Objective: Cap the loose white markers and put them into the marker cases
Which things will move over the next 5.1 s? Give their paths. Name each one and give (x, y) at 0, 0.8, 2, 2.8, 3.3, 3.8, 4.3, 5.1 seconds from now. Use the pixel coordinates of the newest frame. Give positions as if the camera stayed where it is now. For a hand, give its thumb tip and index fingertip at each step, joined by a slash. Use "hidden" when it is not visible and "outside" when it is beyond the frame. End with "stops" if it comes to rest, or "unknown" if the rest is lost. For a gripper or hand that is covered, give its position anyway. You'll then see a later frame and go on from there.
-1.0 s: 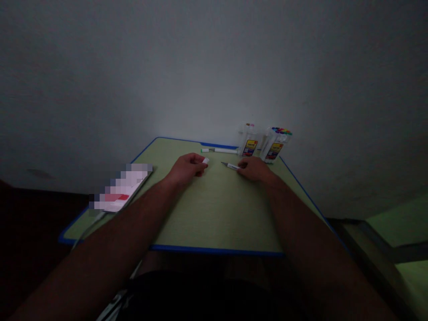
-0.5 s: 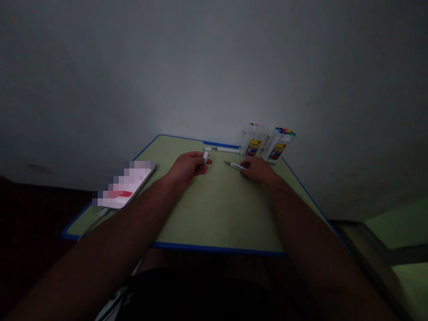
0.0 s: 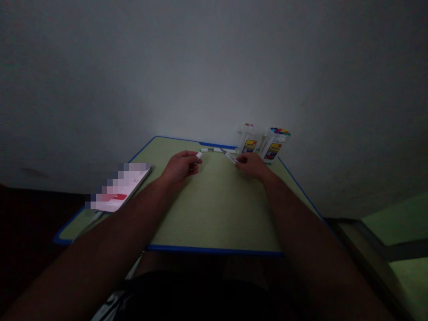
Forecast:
white marker with blue end: (231, 158) (223, 152) (225, 153) (229, 152) (226, 153) stops
right hand: (237, 165)/(236, 164) (221, 162)/(224, 154) (221, 162)/(225, 154) (225, 160)/(222, 151) (223, 161)/(224, 154) (221, 165)/(222, 158) (220, 164)/(220, 159) (223, 161)/(219, 160)

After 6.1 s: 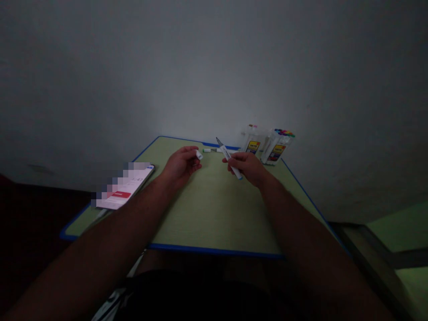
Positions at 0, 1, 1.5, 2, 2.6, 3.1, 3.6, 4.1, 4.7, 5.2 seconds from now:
white marker with blue end: (229, 159) (224, 162) (223, 163) (223, 165) (223, 163) (226, 160) (226, 160) (226, 160) (232, 169) (224, 162)
white cap with blue top: (199, 155) (198, 152) (199, 153) (204, 156) (207, 158) (207, 160) (208, 162) (209, 161) (224, 149) (242, 151)
left hand: (198, 153)/(197, 149) (197, 155)/(196, 146) (198, 155)/(197, 147) (203, 157)/(202, 151) (206, 160)/(206, 153) (207, 162)/(206, 158) (208, 164)/(206, 162) (209, 162)/(208, 160) (215, 165)/(213, 159) (214, 170)/(213, 167)
right hand: (226, 160)/(223, 162) (224, 169)/(227, 167) (224, 167)/(226, 170) (223, 167)/(226, 173) (223, 164)/(225, 171) (228, 161)/(232, 158) (229, 161)/(232, 159) (230, 160)/(232, 160) (225, 163)/(229, 163) (233, 148)/(237, 151)

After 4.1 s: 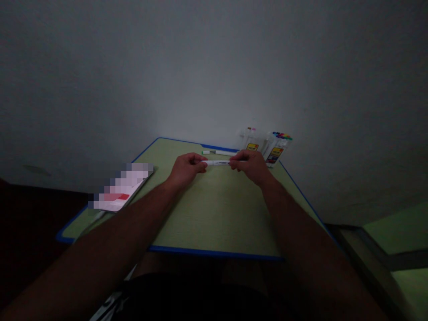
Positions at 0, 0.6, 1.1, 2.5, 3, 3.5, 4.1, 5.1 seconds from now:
white marker with blue end: (225, 162) (231, 171) (223, 164) (220, 155) (267, 125) (264, 133) (254, 137) hidden
white cap with blue top: (208, 163) (224, 151) (241, 153) (242, 148) (288, 118) hidden hidden hidden
left hand: (208, 164)/(207, 161) (214, 167)/(212, 161) (213, 172)/(212, 168) (204, 166)/(205, 159) (209, 177)/(208, 172) stops
right hand: (229, 162)/(231, 162) (224, 165)/(228, 165) (232, 150)/(236, 153) (242, 147)/(246, 146) (296, 111)/(301, 114) (274, 121)/(277, 119) (259, 131)/(258, 129) (246, 128)/(244, 129)

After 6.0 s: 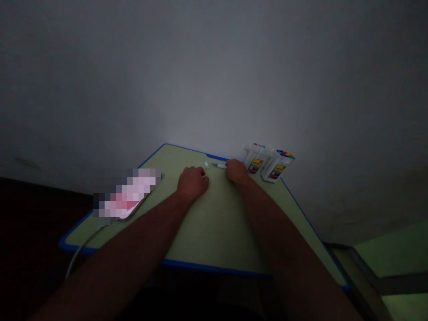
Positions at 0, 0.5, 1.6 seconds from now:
white marker with grey tip: (221, 166) (229, 173) (257, 186)
left hand: (206, 177)/(203, 176) (202, 177)/(202, 174) (203, 172)/(209, 161)
right hand: (229, 168)/(226, 168) (232, 177)/(232, 178) (238, 180)/(237, 183)

